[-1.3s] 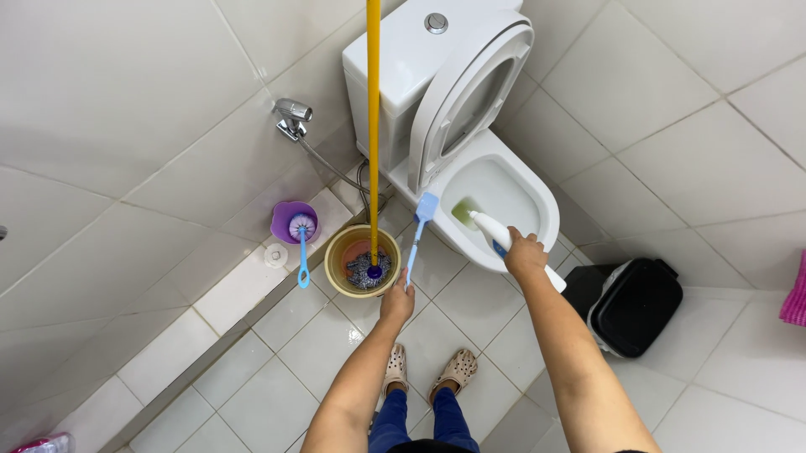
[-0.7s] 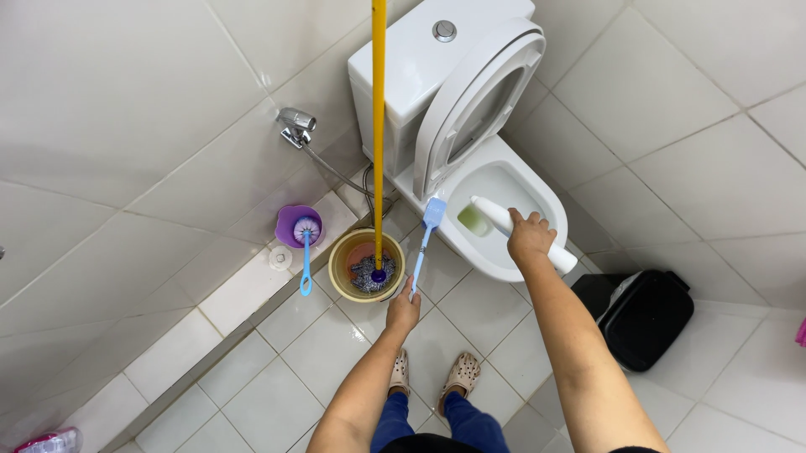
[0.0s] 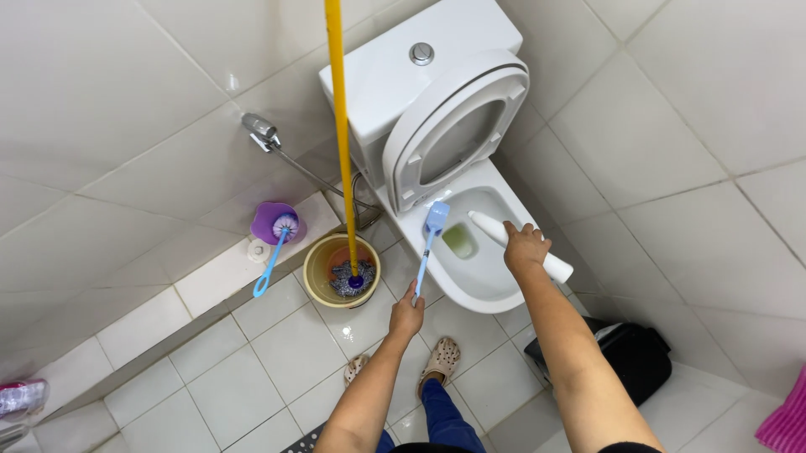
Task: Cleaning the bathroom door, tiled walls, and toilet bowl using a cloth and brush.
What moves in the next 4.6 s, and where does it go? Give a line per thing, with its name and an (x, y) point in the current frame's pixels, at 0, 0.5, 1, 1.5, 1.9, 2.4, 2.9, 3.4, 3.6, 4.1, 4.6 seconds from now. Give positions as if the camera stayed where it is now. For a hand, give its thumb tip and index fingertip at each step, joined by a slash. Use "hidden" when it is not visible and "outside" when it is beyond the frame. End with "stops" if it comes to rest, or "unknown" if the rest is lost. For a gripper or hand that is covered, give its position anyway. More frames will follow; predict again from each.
light blue toilet brush with dark blue bristles: (427, 248) (441, 228) (450, 218) (444, 225) (481, 290) (487, 220) (476, 264) (475, 244) (468, 241) (481, 246) (471, 245)
white toilet cleaner bottle with blue label: (520, 247) (535, 252) (531, 258) (529, 265) (579, 299) (578, 291) (559, 279) (549, 265) (548, 257) stops
left hand: (421, 297)/(413, 278) (427, 262)/(423, 247) (439, 235)/(440, 231) (430, 244)/(429, 238) (465, 303)/(463, 300) (477, 237)/(477, 245) (459, 279)/(458, 274) (470, 258)/(466, 260) (469, 256)/(467, 261) (481, 271)/(481, 271) (469, 240)/(466, 253)
right hand: (519, 249)/(508, 222) (525, 264)/(533, 231) (528, 257)/(516, 234) (518, 263)/(505, 245) (553, 295)/(549, 282) (567, 293)/(575, 265) (548, 282)/(557, 255) (538, 272)/(551, 246) stops

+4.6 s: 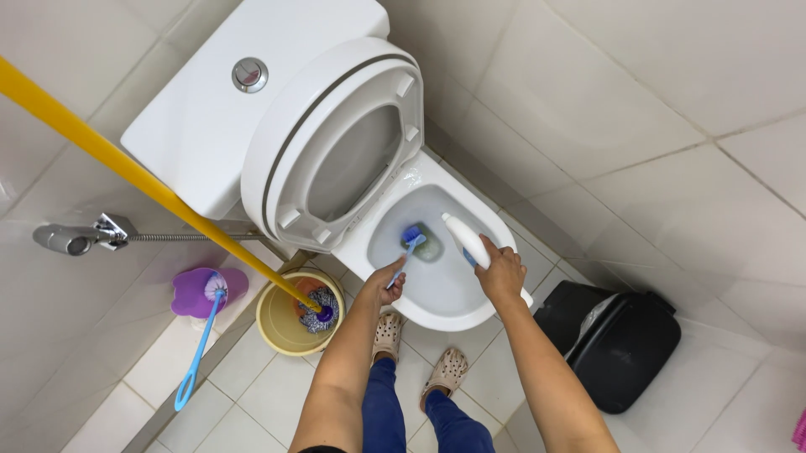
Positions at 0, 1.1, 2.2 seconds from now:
light blue toilet brush with dark blue bristles: (403, 258) (413, 240) (350, 291)
white toilet cleaner bottle with blue label: (486, 258) (482, 262) (453, 279)
left hand: (400, 253)/(400, 270) (407, 264)/(406, 259) (357, 343)/(339, 324)
right hand: (477, 271)/(482, 237) (477, 279)/(488, 248) (453, 294)/(474, 262)

